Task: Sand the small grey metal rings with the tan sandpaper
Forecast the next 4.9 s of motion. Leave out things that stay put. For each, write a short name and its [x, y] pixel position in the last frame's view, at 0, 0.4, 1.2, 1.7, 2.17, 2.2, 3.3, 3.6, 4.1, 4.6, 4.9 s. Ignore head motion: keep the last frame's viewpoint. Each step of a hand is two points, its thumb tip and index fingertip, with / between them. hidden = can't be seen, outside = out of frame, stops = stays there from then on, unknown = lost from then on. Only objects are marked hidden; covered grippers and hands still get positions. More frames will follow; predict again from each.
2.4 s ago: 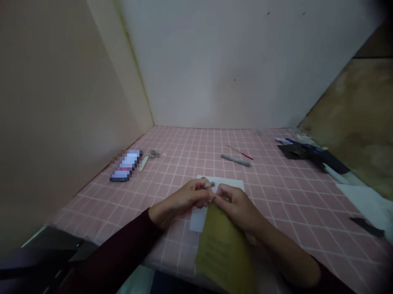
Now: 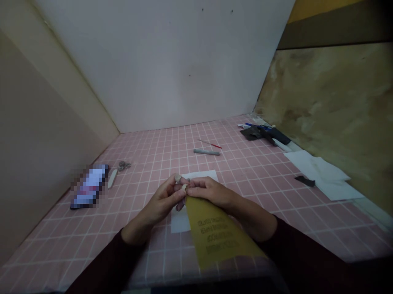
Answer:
tan sandpaper sheet: [216, 233] [215, 236] [208, 239] [212, 242] [215, 240] [219, 235] [205, 241] [207, 243] [207, 240] [208, 239] [211, 239]
left hand: [186, 191]/[188, 186] [187, 191]/[187, 191] [190, 194]/[186, 198] [188, 193]/[186, 195] [189, 193]/[187, 195] [189, 194]/[187, 196] [190, 193]/[186, 198] [190, 194]/[187, 198] [190, 193]/[186, 198] [192, 191]/[188, 196] [190, 195]/[189, 194]
right hand: [184, 191]/[192, 195] [186, 192]/[196, 195] [187, 196]/[195, 199] [188, 198]/[192, 201] [186, 199]/[192, 202] [186, 199]/[192, 202] [188, 197]/[196, 198] [188, 198]/[196, 199] [190, 196]/[194, 199] stops

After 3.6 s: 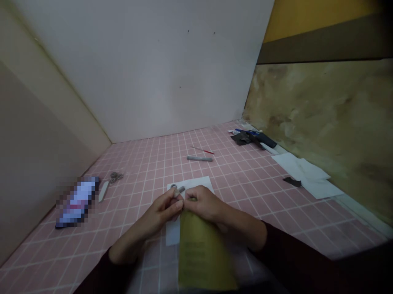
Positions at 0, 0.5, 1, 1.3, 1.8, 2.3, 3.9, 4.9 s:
tan sandpaper sheet: [203, 253] [203, 249] [204, 249] [206, 248] [210, 245] [201, 248] [203, 255] [202, 255]
right hand: [182, 207]/[190, 207] [184, 205]/[188, 208] [185, 203]/[184, 202] [183, 203]/[185, 199] [182, 205]/[183, 208] [182, 205]/[187, 205] [181, 209]/[190, 208] [181, 208]/[191, 208]

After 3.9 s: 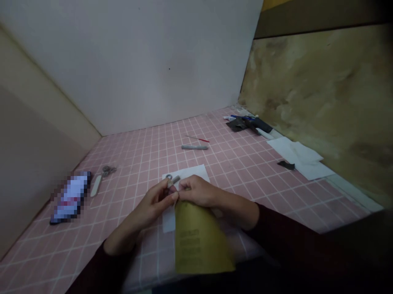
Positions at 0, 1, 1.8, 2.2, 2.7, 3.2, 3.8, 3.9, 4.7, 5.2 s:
tan sandpaper sheet: [199, 239] [198, 239] [199, 240] [198, 240] [196, 234] [197, 237] [211, 222] [214, 221] [200, 230] [196, 231]
right hand: [176, 198]/[185, 196] [177, 197]/[186, 196] [177, 196]/[185, 197] [177, 197]/[185, 196] [181, 192]/[182, 194] [180, 192]/[182, 193] [180, 188]/[183, 194] [183, 188]/[186, 192] [180, 191]/[184, 191] [179, 191]/[184, 191]

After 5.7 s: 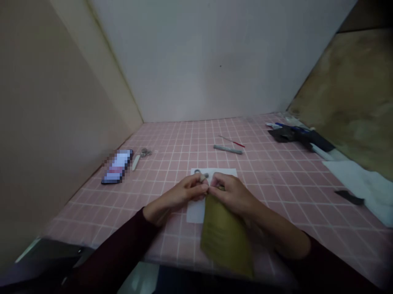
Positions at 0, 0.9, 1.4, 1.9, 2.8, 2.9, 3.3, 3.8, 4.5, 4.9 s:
tan sandpaper sheet: [225, 235] [226, 238] [226, 241] [233, 244] [227, 243] [227, 237] [227, 237] [228, 234] [232, 239] [246, 231]
left hand: [211, 186]/[207, 190] [212, 187]/[209, 188] [212, 187]/[207, 187] [212, 189]/[208, 189] [212, 189]/[208, 189] [212, 189]/[207, 189] [211, 188]/[207, 189] [214, 185]/[210, 186] [210, 191]/[213, 189] [207, 186]/[211, 180]
right hand: [208, 188]/[216, 190] [209, 190]/[215, 190] [208, 191]/[215, 191] [207, 192]/[215, 192] [207, 192]/[216, 192] [210, 190]/[216, 190] [210, 189]/[215, 190] [211, 187]/[213, 187] [209, 190]/[212, 186] [219, 187]/[216, 181]

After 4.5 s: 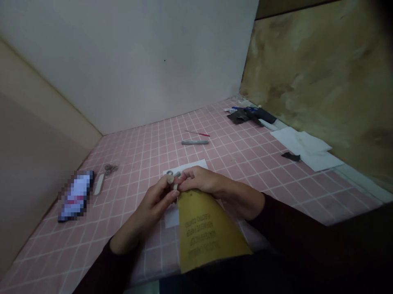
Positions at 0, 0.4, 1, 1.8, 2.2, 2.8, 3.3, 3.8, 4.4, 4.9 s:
tan sandpaper sheet: [206, 230] [214, 219] [198, 231] [207, 238] [202, 224] [199, 233] [201, 227] [201, 228] [203, 231] [202, 232]
left hand: [178, 192]/[181, 188] [172, 188]/[177, 181] [175, 187]/[177, 180] [176, 194]/[178, 187] [178, 188]/[177, 189] [177, 187]/[178, 188] [178, 191]/[178, 185] [178, 191]/[179, 186] [180, 188]/[181, 183] [179, 188]/[181, 183]
right hand: [178, 191]/[181, 185] [184, 186]/[181, 180] [174, 188]/[180, 184] [177, 197]/[182, 196] [180, 189]/[184, 189] [178, 192]/[183, 189] [176, 195]/[183, 194] [175, 198]/[181, 194] [178, 191]/[183, 190] [178, 191]/[183, 189]

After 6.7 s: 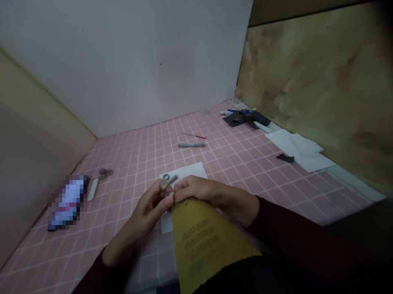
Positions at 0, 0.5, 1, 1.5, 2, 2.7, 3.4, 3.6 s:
tan sandpaper sheet: [206, 242] [200, 244] [201, 239] [199, 238] [200, 246] [198, 238] [199, 233] [199, 232]
left hand: [174, 195]/[172, 195] [174, 194]/[172, 195] [176, 194]/[174, 197] [176, 194]/[175, 196] [174, 194]/[173, 194] [176, 193]/[175, 196] [177, 191]/[175, 194] [179, 190]/[178, 190]
right hand: [171, 202]/[179, 199] [173, 199]/[180, 197] [176, 195]/[181, 194] [176, 194]/[181, 193] [173, 199]/[180, 196] [175, 195]/[181, 193] stops

